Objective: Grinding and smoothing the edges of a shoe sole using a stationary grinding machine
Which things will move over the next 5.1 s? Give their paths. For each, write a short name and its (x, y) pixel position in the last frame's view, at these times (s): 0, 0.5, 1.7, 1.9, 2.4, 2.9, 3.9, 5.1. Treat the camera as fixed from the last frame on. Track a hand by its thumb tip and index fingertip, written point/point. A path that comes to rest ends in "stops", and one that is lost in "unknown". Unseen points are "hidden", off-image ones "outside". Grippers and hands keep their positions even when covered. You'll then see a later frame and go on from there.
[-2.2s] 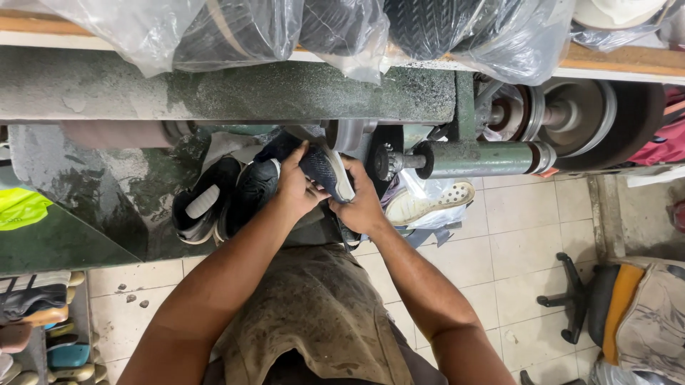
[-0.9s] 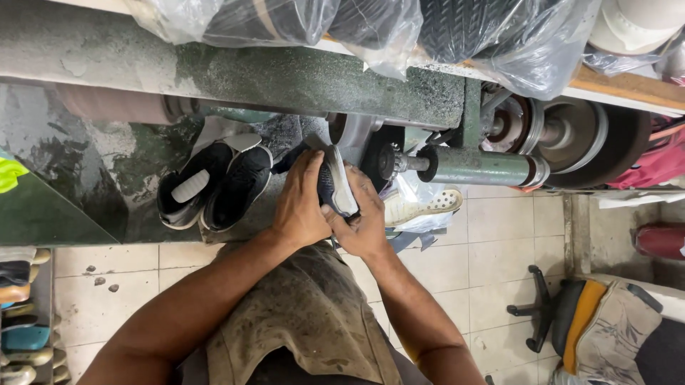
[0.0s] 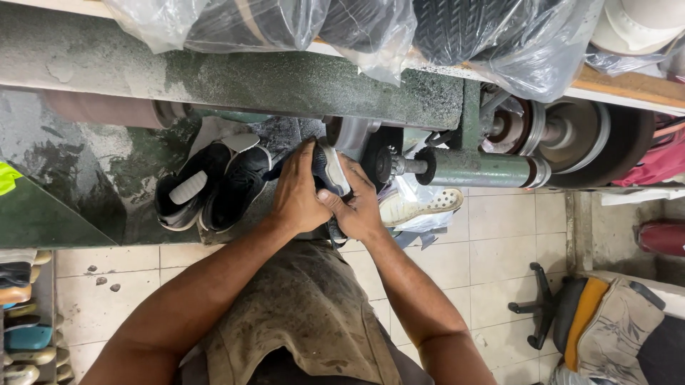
navy blue sneaker with white sole: (329, 172) (330, 170) (331, 172) (333, 181) (329, 173) (328, 169) (273, 270) (431, 370)
left hand: (323, 199)/(312, 140) (326, 198)/(314, 139) (326, 199)/(313, 141) (328, 214)/(318, 147) (324, 207)/(315, 143) (320, 202)/(313, 137) (218, 306)/(235, 255) outside/(402, 350)
right hand: (321, 191)/(335, 155) (322, 189)/(335, 152) (323, 191)/(339, 154) (321, 211)/(343, 165) (321, 196)/(338, 156) (318, 190)/(336, 153) (337, 259)/(343, 221) (475, 335)/(491, 307)

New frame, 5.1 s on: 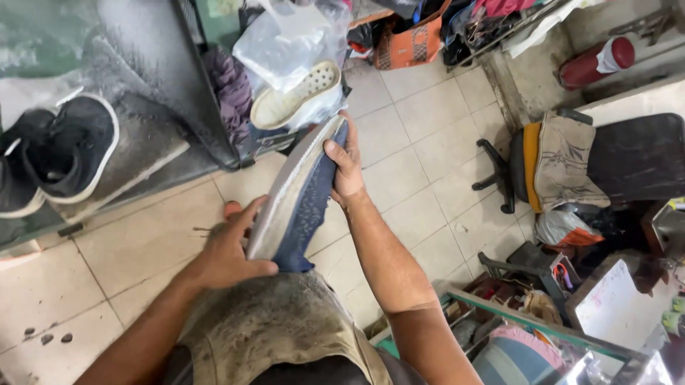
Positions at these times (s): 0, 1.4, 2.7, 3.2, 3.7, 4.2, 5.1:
navy blue sneaker with white sole: (302, 198) (400, 13) outside outside (397, 8) (402, 21) outside
left hand: (279, 272)/(265, 193) outside (419, 8)/outside (409, 23)/(389, 1) (399, 21)/outside (401, 16)/outside outside
right hand: (329, 142)/(342, 113) outside outside (399, 14)/outside (392, 3)/outside outside (407, 36)/outside

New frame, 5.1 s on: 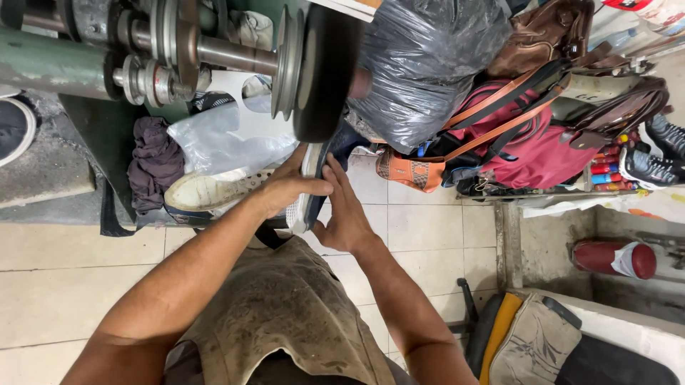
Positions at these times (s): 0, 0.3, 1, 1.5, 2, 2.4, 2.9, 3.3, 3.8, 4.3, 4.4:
navy blue sneaker with white sole: (317, 171) (323, 173) (314, 175) (327, 206) (341, 225) (346, 326) (259, 383) outside outside outside outside
left hand: (331, 188)/(314, 141) (328, 203)/(326, 139) (325, 198)/(321, 140) (310, 186)/(316, 145) (337, 254)/(337, 193) (310, 329)/(322, 303) outside outside outside outside outside
right hand: (311, 217)/(325, 166) (309, 195)/(329, 149) (312, 181)/(325, 140) (304, 159)/(303, 147) (332, 253)/(345, 222) (357, 348)/(391, 322) outside outside outside outside outside

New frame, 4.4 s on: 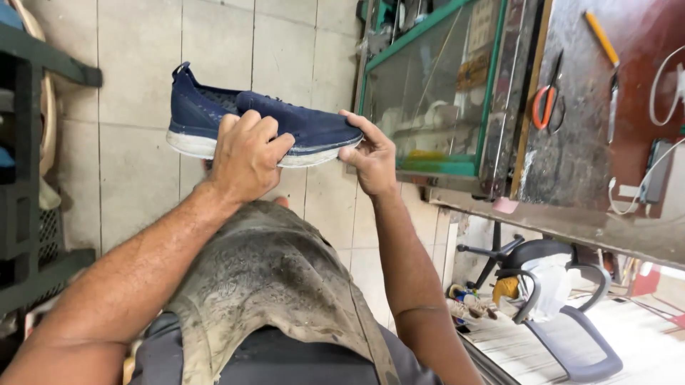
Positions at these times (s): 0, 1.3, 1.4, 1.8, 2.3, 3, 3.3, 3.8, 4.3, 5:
navy blue sneaker with white sole: (260, 124) (224, 122) (213, 117) (204, 102) (285, 72) (290, 5) outside outside outside outside
left hand: (277, 146)/(280, 151) (247, 122)/(233, 92) (237, 116)/(225, 91) (225, 104)/(214, 82) (295, 105)/(279, 55) (317, 24)/outside outside outside outside outside
right hand: (337, 152)/(352, 116) (230, 149)/(243, 105) (218, 162)/(241, 109) (202, 179)/(229, 120) (287, 156)/(291, 116) (327, 74)/(318, 47) (202, 61)/outside outside outside outside

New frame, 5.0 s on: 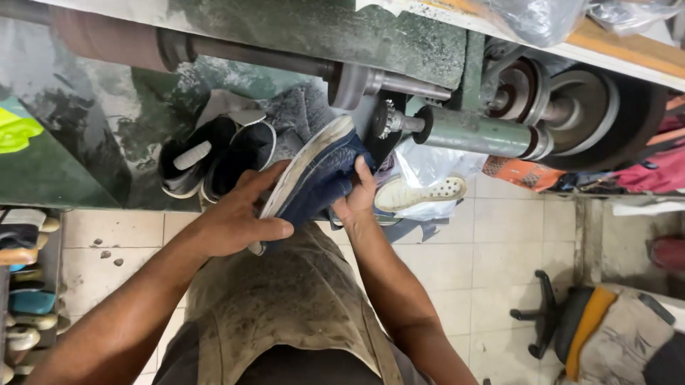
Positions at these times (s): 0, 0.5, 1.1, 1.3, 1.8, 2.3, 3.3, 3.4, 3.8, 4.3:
navy blue sneaker with white sole: (312, 180) (328, 166) (333, 157) (333, 158) (336, 154) (336, 155) (330, 165) (330, 164) (332, 157) (332, 154)
left hand: (290, 224)/(282, 159) (312, 217)/(303, 143) (320, 210)/(310, 135) (327, 211)/(315, 134) (336, 201)/(322, 130) (337, 199)/(321, 132) (330, 216)/(313, 143) (332, 216)/(315, 140) (332, 207)/(317, 135) (333, 201)/(320, 128)
right hand: (359, 154)/(343, 147) (362, 140)/(344, 134) (363, 131)/(347, 121) (361, 126)/(344, 115) (363, 119)/(337, 110) (361, 122)/(337, 111) (358, 134)/(349, 129) (358, 134)/(349, 128) (356, 135)/(346, 127) (365, 149)/(353, 139)

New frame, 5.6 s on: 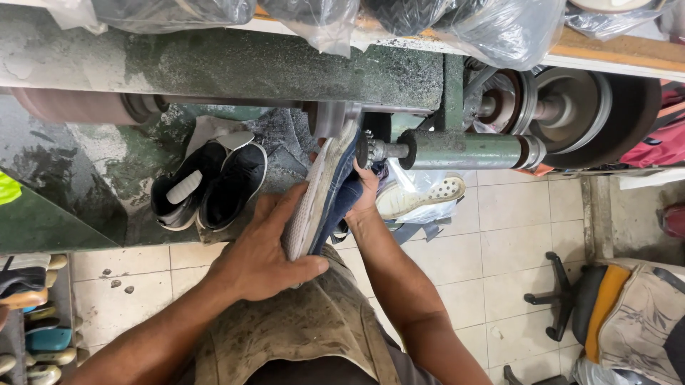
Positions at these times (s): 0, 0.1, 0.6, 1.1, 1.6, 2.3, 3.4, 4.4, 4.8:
navy blue sneaker with white sole: (323, 194) (324, 196) (322, 196) (320, 187) (302, 195) (308, 287) outside hidden hidden
left hand: (323, 266)/(303, 183) (324, 266)/(303, 185) (319, 260)/(295, 182) (327, 245)/(304, 168) (254, 266)/(272, 198) (222, 310)/(280, 271) outside outside (204, 260)/(205, 249)
right hand: (352, 158)/(329, 139) (353, 161)/(331, 141) (350, 163)/(337, 154) (348, 156)/(337, 150) (343, 186)/(323, 178) (353, 309)/(351, 282) outside outside outside

